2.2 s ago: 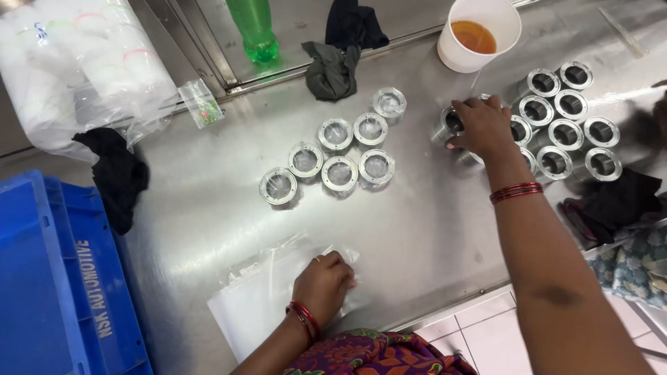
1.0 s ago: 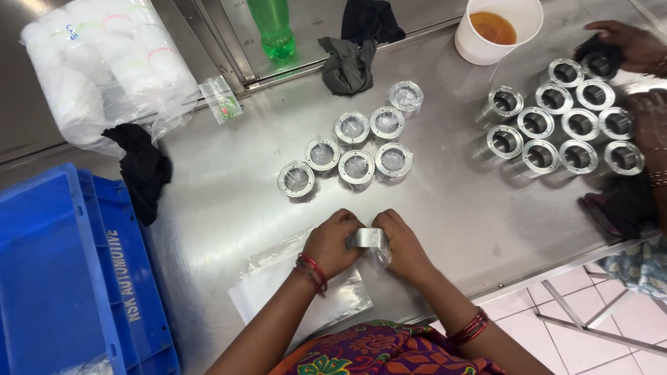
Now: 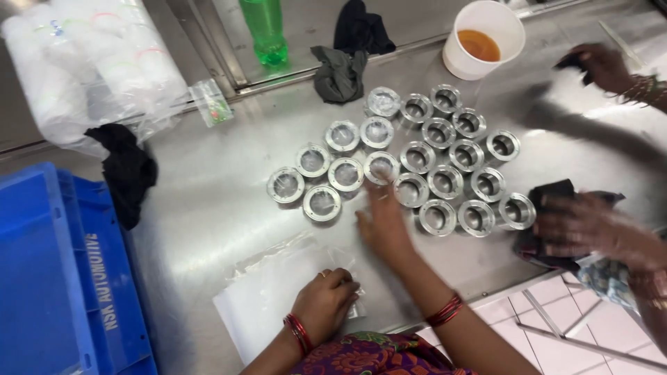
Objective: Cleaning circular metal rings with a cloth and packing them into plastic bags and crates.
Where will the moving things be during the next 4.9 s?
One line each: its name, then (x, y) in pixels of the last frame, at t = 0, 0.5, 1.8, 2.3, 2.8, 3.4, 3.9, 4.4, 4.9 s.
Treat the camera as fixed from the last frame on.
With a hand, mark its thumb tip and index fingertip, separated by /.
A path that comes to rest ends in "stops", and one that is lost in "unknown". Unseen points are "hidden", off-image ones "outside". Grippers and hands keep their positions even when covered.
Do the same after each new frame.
steel ring: (322, 204) (322, 202) (298, 176) stops
steel ring: (411, 191) hidden (400, 190) (399, 282) (361, 271) (359, 240) (335, 184) stops
steel ring: (418, 157) (418, 157) (418, 157) (418, 157) (418, 157) (418, 157) (419, 161) (372, 258) (351, 245)
plastic-wrapped steel ring: (381, 169) (375, 169) (361, 141) stops
clear plastic bag: hidden hidden (339, 271) (323, 252) (355, 266) (358, 239) hidden hidden hidden
clear plastic bag: hidden hidden hidden hidden hidden hidden (312, 271) (306, 246) (367, 243)
left hand: (354, 298)/(356, 289) (330, 242)/(322, 210) (350, 292)/(349, 286) (361, 270)/(358, 266) (367, 237)/(371, 232) (350, 235)/(351, 225) (344, 296)/(345, 293) (341, 254)/(340, 249) (344, 238)/(346, 234)
right hand: (357, 213)/(370, 175) (372, 196)/(367, 127) (413, 219)/(403, 172) (402, 296)/(399, 253) (355, 286)/(363, 226) (364, 259)/(361, 231) (379, 208)/(383, 168) (380, 273)/(373, 234) (342, 249)/(350, 226)

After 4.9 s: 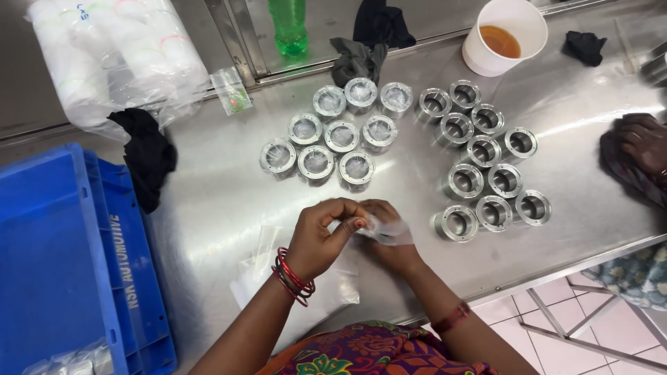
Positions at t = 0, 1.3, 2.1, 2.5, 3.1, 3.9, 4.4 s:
steel ring: (373, 227) (395, 158) stops
steel ring: (457, 223) (453, 228) (388, 261) (381, 244) (388, 232) (380, 193) (380, 193)
steel ring: (465, 181) (465, 181) (465, 181) (465, 181) (465, 181) (415, 254) (394, 259)
clear plastic bag: hidden (341, 249) (386, 261) (384, 250) (388, 232) hidden hidden
clear plastic bag: hidden hidden hidden hidden (317, 267) (336, 241) (390, 261)
left hand: (363, 223)/(364, 219) (374, 281)/(372, 274) (398, 233)/(400, 231) (373, 252)/(374, 229) (347, 273)/(346, 272) (368, 261)/(365, 257) (387, 247)/(388, 246)
right hand: (357, 236)/(365, 214) (445, 252)/(458, 209) (377, 292)/(392, 219) (383, 252)/(391, 237) (385, 252)/(393, 233) (413, 278)/(407, 238) (383, 280)/(376, 236)

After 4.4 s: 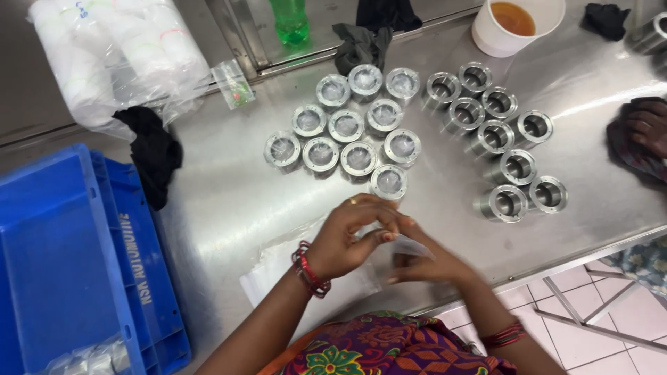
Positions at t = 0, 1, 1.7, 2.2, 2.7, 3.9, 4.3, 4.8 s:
steel ring: (401, 253) (454, 198) (453, 177) stops
steel ring: (507, 203) (507, 203) (442, 232) (391, 250) (380, 237) (425, 188) stops
steel ring: (547, 194) (547, 194) (547, 194) (547, 194) (547, 194) (444, 256) (405, 261) (374, 239)
clear plastic bag: (398, 253) (432, 198) hidden hidden hidden hidden hidden hidden
clear plastic bag: hidden (325, 259) (338, 237) (394, 253) (377, 243) hidden hidden hidden
clear plastic bag: hidden hidden hidden hidden hidden (353, 254) (396, 267) (375, 244)
left hand: (394, 240)/(395, 238) (362, 267)/(362, 265) (378, 254)/(377, 249) (387, 239)/(388, 233) (368, 234)/(370, 226) (383, 261)/(382, 257) (397, 249)/(393, 248) (368, 245)/(369, 224)
right hand: (391, 273)/(383, 228) (435, 234)/(443, 207) (430, 241)/(457, 198) (385, 279)/(377, 253) (390, 256)/(388, 234) (440, 272)/(439, 225) (406, 279)/(398, 225) (376, 243)/(384, 227)

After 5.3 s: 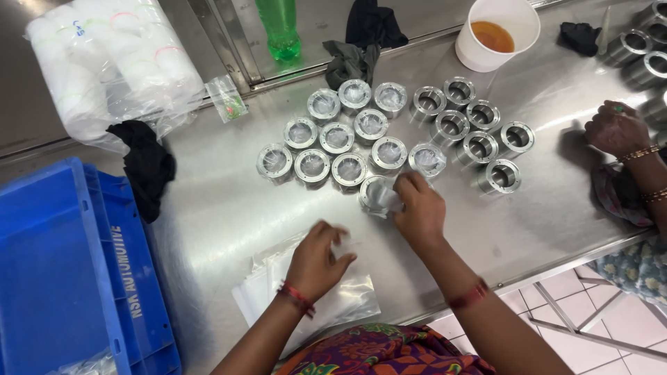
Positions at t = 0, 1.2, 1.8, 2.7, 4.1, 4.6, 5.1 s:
steel ring: (501, 177) (394, 247) (384, 242) (368, 241) (446, 219) stops
steel ring: (479, 147) (479, 147) (479, 147) (479, 147) (476, 178) (497, 239) (411, 270)
clear plastic bag: hidden (329, 247) (327, 239) (366, 243) hidden hidden hidden
clear plastic bag: hidden hidden hidden hidden (346, 274) (343, 279) (332, 263)
left hand: (355, 259)/(346, 236) (377, 260)/(368, 252) (365, 241)/(364, 238) (357, 242)/(357, 232) (365, 280)/(362, 272) (364, 279)/(361, 271) (361, 264)/(358, 260)
right hand: (394, 203)/(392, 186) (388, 245)/(396, 239) (396, 239)/(397, 233) (365, 267)/(363, 234) (459, 189)/(490, 160) (528, 251)/(473, 193) (416, 284)/(404, 250)

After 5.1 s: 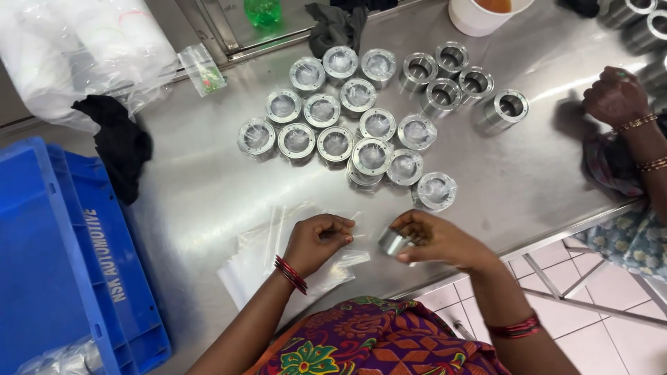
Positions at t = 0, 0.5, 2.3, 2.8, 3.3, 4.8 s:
steel ring: (417, 132) (417, 132) hidden hidden hidden (180, 213)
steel ring: (371, 157) (371, 157) (371, 157) (43, 323) (26, 323) hidden
steel ring: (397, 242) (363, 244) hidden (89, 288) (12, 338) hidden
clear plastic bag: (318, 237) (365, 247) hidden hidden hidden hidden
left hand: (348, 237)/(345, 234) (357, 220)/(356, 217) (362, 207)/(353, 170) (103, 336)/(54, 278) (4, 288)/(48, 285) outside/(110, 354)
right hand: (403, 255)/(392, 222) (352, 248)/(350, 214) unknown

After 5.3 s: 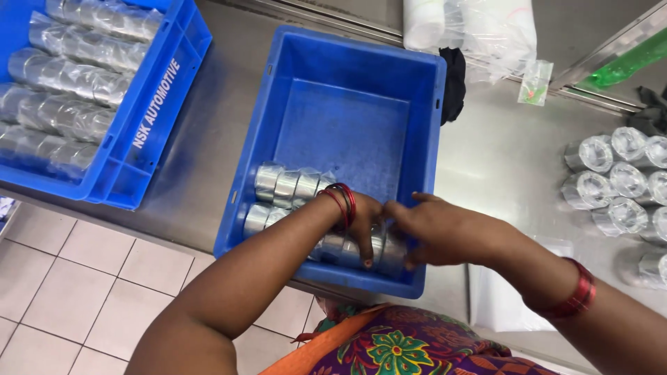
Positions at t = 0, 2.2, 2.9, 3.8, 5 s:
plastic-wrapped steel ring: (592, 154) (577, 214) (382, 207) hidden hidden
plastic-wrapped steel ring: (628, 144) (628, 144) (628, 144) (628, 144) (574, 209)
plastic-wrapped steel ring: (628, 180) (628, 180) (628, 180) (628, 180) (578, 231)
left hand: (366, 266)/(384, 236) (600, 254)/(572, 200) (352, 230)/(379, 180) (585, 197)/(614, 137) (584, 228)/(566, 200)
right hand: (411, 268)/(383, 215) (569, 241)/(571, 189) (381, 230)/(391, 180) (629, 217)/outside (621, 251)/(631, 220)

